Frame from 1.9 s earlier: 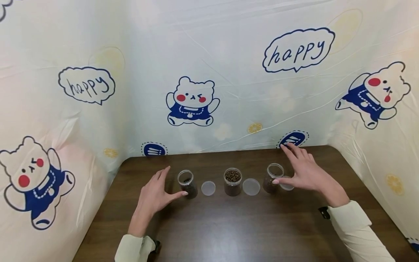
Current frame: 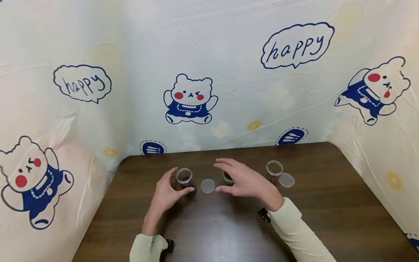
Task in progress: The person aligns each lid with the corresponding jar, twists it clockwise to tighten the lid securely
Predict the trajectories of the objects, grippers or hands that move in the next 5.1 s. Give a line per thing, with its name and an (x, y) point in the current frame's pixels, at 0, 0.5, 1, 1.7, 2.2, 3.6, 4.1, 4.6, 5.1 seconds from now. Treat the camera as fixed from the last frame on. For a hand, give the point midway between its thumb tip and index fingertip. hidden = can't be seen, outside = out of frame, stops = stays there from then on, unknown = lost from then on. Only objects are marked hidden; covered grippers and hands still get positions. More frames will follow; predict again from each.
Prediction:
small clear jar of dark beans: (186, 182) (185, 182) (186, 181) (185, 182) (185, 181) (200, 188) (211, 195) (221, 202) (231, 207)
small translucent round lid: (208, 186) (208, 186) (203, 188) hidden hidden (217, 196) (232, 204) (243, 208) (249, 209)
left hand: (178, 178) (181, 179) (182, 180) (184, 183) (184, 183) (199, 189) (210, 195) (221, 202) (231, 208)
right hand: (209, 178) (195, 185) (193, 189) (195, 190) (197, 192) (209, 198) (224, 205) (235, 208) (242, 211)

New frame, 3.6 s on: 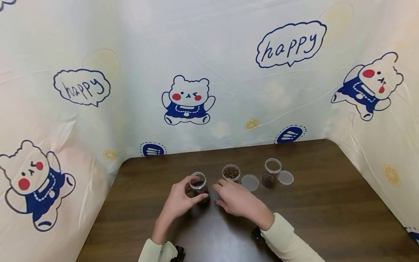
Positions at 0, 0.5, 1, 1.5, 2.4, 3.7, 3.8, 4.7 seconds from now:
small clear jar of dark beans: (200, 187) (211, 194) (221, 200) (230, 205) (235, 206) stops
small translucent round lid: (216, 195) (232, 202) (242, 206) (249, 207) (253, 208) (254, 197) (252, 197) (235, 199)
left hand: (198, 188) (210, 194) (221, 201) (230, 206) (234, 207) stops
right hand: (208, 197) (224, 203) (234, 206) (242, 209) (245, 210) (245, 199) (243, 199) (225, 200)

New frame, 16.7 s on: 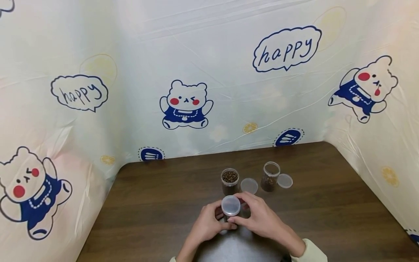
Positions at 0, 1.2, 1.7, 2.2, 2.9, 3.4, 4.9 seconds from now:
small clear jar of dark beans: (230, 214) (214, 203) (200, 197) (188, 192) (181, 187) stops
small translucent round lid: (230, 205) (212, 193) (198, 187) (186, 183) (179, 178) stops
left hand: (230, 216) (211, 203) (197, 198) (186, 192) (178, 189) (178, 189) (175, 184)
right hand: (223, 209) (206, 198) (193, 191) (181, 186) (174, 180) (176, 182) (184, 182)

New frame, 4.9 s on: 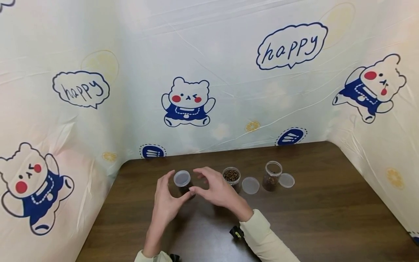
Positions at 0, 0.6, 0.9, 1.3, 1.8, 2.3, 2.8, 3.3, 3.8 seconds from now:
left hand: (177, 182) (192, 179) (206, 179) (216, 177) (222, 178) (227, 180) stops
right hand: (185, 180) (206, 175) (220, 173) (229, 174) (234, 179) (238, 184) stops

